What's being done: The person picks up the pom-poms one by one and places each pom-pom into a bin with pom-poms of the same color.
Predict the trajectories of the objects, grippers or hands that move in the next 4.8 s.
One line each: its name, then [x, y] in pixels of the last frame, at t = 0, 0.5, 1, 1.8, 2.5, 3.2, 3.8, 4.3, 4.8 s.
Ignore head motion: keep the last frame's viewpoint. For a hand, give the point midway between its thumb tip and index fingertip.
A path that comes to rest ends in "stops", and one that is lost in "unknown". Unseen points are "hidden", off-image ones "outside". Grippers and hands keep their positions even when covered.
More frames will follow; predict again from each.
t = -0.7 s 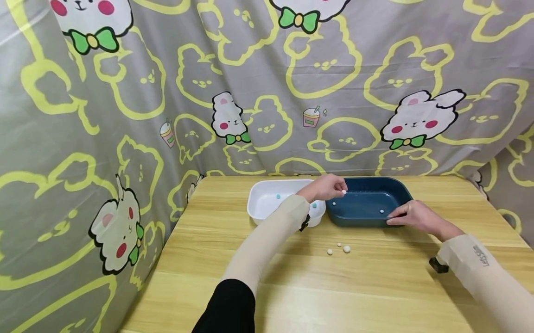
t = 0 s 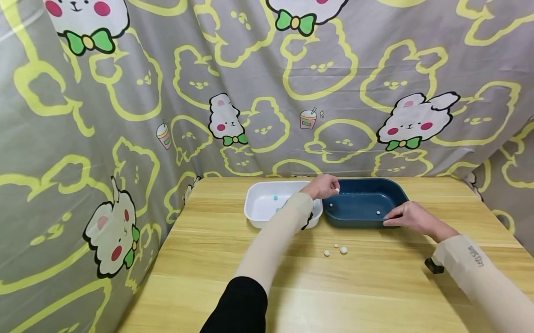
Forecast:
white pom-pom: [337, 190] [332, 190] [354, 198] stops
white pom-pom: [326, 253] [326, 253] [326, 253] [326, 253] [326, 253] [327, 254] [330, 250] [332, 242] [334, 234]
left hand: [340, 193] [336, 193] [331, 189] [327, 242] [330, 258] [330, 260] [332, 255] [335, 248] [337, 239]

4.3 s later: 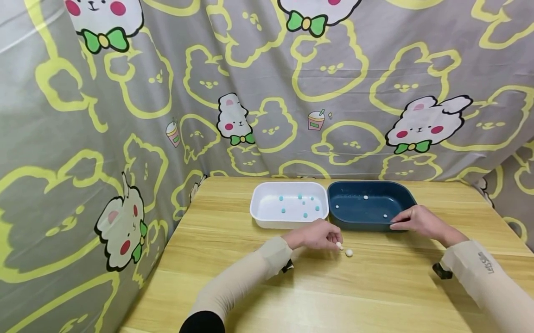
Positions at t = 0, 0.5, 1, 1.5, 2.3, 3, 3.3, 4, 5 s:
white pom-pom: [339, 244] [340, 236] [343, 223] [346, 214] [351, 209] stops
left hand: [341, 250] [343, 241] [347, 228] [349, 219] [355, 213] stops

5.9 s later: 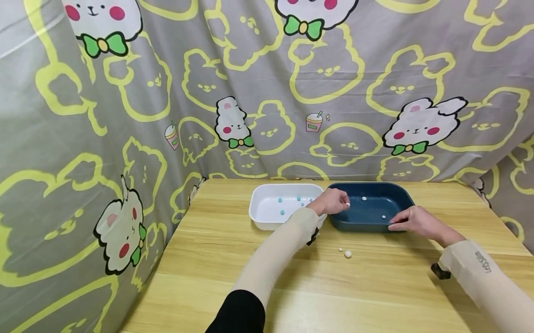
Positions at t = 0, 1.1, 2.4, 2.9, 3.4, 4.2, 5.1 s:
white pom-pom: [347, 204] [355, 213] stops
left hand: [351, 208] [346, 241] [344, 255] [345, 256] [344, 256] [343, 252] [346, 245]

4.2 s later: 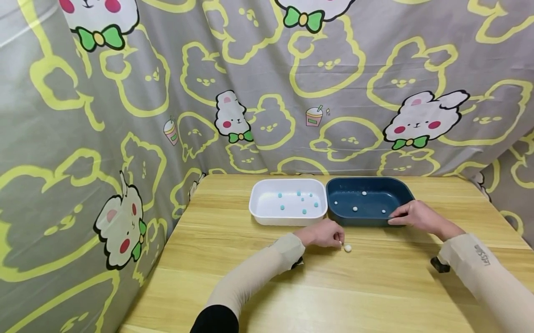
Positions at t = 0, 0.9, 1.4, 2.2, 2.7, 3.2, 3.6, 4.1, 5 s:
small white pom-pom: [341, 242] [344, 239] [347, 236] [349, 229] [352, 222] [351, 211] [349, 206] [352, 200] [348, 196]
left hand: [343, 247] [346, 240] [349, 236] [351, 231] [355, 224] [353, 213] [352, 208] [353, 202] [351, 198]

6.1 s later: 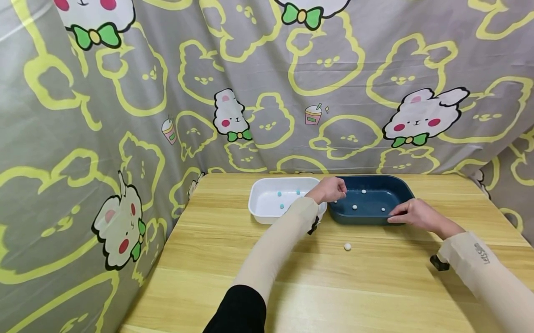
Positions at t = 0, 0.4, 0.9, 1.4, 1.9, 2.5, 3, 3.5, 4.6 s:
small white pom-pom: [345, 194] [344, 193] [351, 209] stops
left hand: [347, 196] [346, 194] [347, 192] [351, 214] [350, 244] [350, 251] stops

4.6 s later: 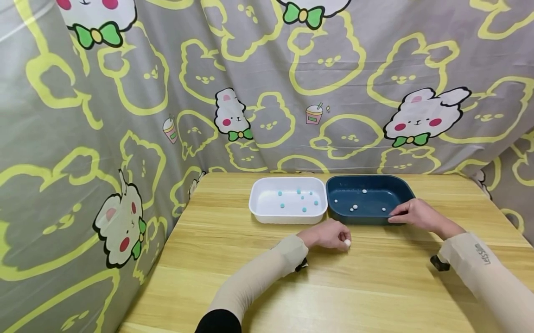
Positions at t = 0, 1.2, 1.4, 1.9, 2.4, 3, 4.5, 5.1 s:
large white pom-pom: [347, 242] [352, 239] [354, 236] [355, 224] [350, 208] [344, 196] [347, 189] hidden
left hand: [350, 249] [355, 245] [357, 242] [359, 230] [355, 213] [349, 200] [350, 193] unknown

